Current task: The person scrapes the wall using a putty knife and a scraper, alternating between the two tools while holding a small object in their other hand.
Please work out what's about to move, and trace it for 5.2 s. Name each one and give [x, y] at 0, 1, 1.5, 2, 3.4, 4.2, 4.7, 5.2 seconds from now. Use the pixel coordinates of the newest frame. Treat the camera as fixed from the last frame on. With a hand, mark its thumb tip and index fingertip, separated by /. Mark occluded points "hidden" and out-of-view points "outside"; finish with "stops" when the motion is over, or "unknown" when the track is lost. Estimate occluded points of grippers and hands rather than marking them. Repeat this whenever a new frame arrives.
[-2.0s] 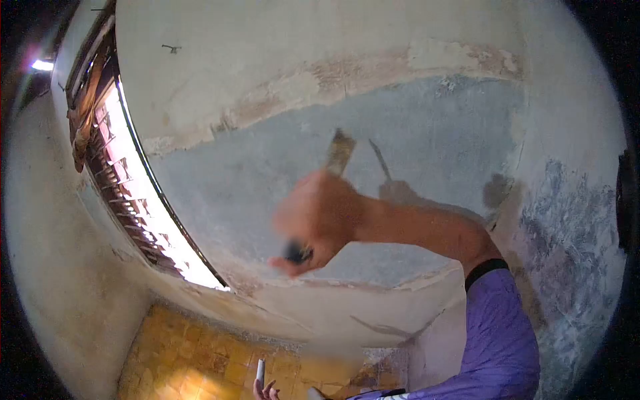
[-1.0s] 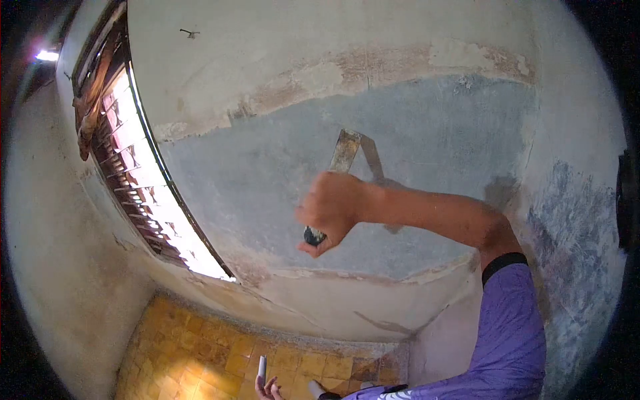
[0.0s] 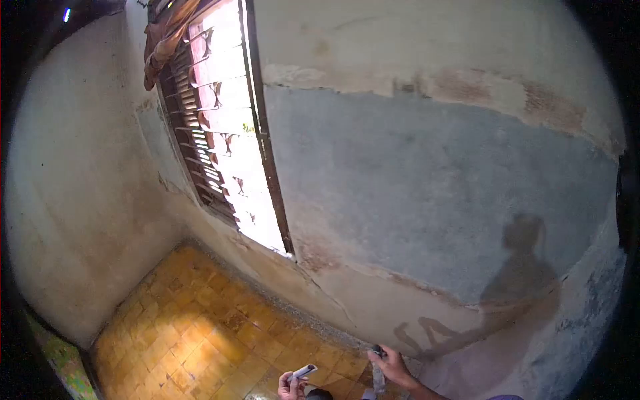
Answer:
worn metal putty knife with dark handle: [378, 372] [297, 292] [258, 276] hidden [505, 147] [515, 171] [549, 144] [396, 318]
small white marker-like stick: [303, 372] [260, 308] [220, 286] hidden [328, 264] [332, 264] [327, 254] [319, 261]
left hand: [293, 379]/[289, 372] [251, 313]/[250, 309] [220, 295]/[218, 290] unknown
right hand: [373, 353]/[375, 354] [301, 302]/[299, 297] [252, 286]/[259, 283] unknown

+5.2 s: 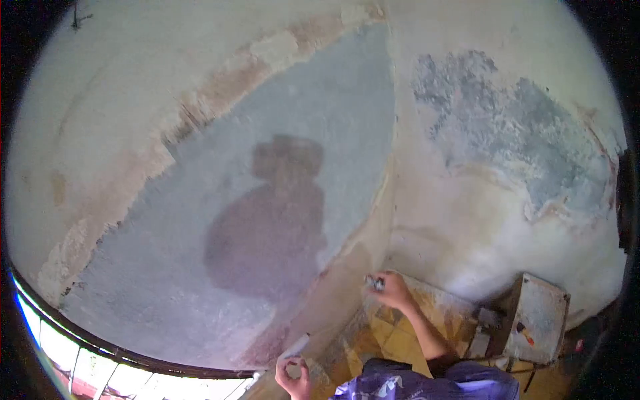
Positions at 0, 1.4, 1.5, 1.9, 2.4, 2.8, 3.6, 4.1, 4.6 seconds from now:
worn metal putty knife with dark handle: [373, 282] [449, 350] [452, 339] [450, 291] [415, 213] [381, 105] [359, 48] [354, 44] [368, 78]
small white marker-like stick: [295, 349] [375, 349] [378, 346] [357, 325] [349, 286] [337, 293] [350, 290] [346, 284] [343, 284]
left hand: [303, 365]/[297, 362] [367, 341]/[360, 333] [370, 337]/[361, 331] [349, 323]/[335, 321] [339, 280]/[322, 275] [326, 291]/[313, 289] [341, 291]/[325, 290] [338, 285]/[322, 284] [334, 285]/[320, 285]
right hand: [369, 292]/[374, 279] [449, 355]/[450, 358] [454, 347]/[458, 344] [449, 298]/[453, 291] [421, 226]/[422, 215] [393, 127]/[394, 111] [373, 65]/[378, 55] [366, 57]/[371, 46] [372, 86]/[378, 75]

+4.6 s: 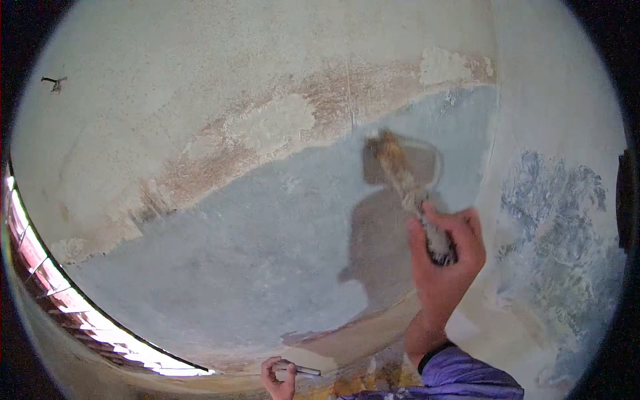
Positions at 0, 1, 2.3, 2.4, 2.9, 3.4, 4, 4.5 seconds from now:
worn metal putty knife with dark handle: [413, 200] [417, 180] [403, 221] [387, 273] [417, 353] [473, 346] [455, 309] [451, 278]
small white marker-like stick: [300, 369] [305, 375] [304, 377] [305, 376] [349, 382] [399, 357] [402, 337] [392, 338]
left hand: [292, 366]/[279, 358] [296, 369]/[279, 360] [293, 371]/[279, 360] [294, 370]/[280, 359] [346, 371]/[339, 356] [400, 347]/[389, 334] [405, 343]/[390, 325] [389, 340]/[376, 330]
right hand: [415, 215]/[429, 203] [419, 212]/[431, 198] [405, 250]/[415, 239] [402, 285]/[412, 275] [417, 362]/[418, 356] [475, 354]/[469, 356] [452, 316]/[457, 302] [445, 285]/[450, 272]

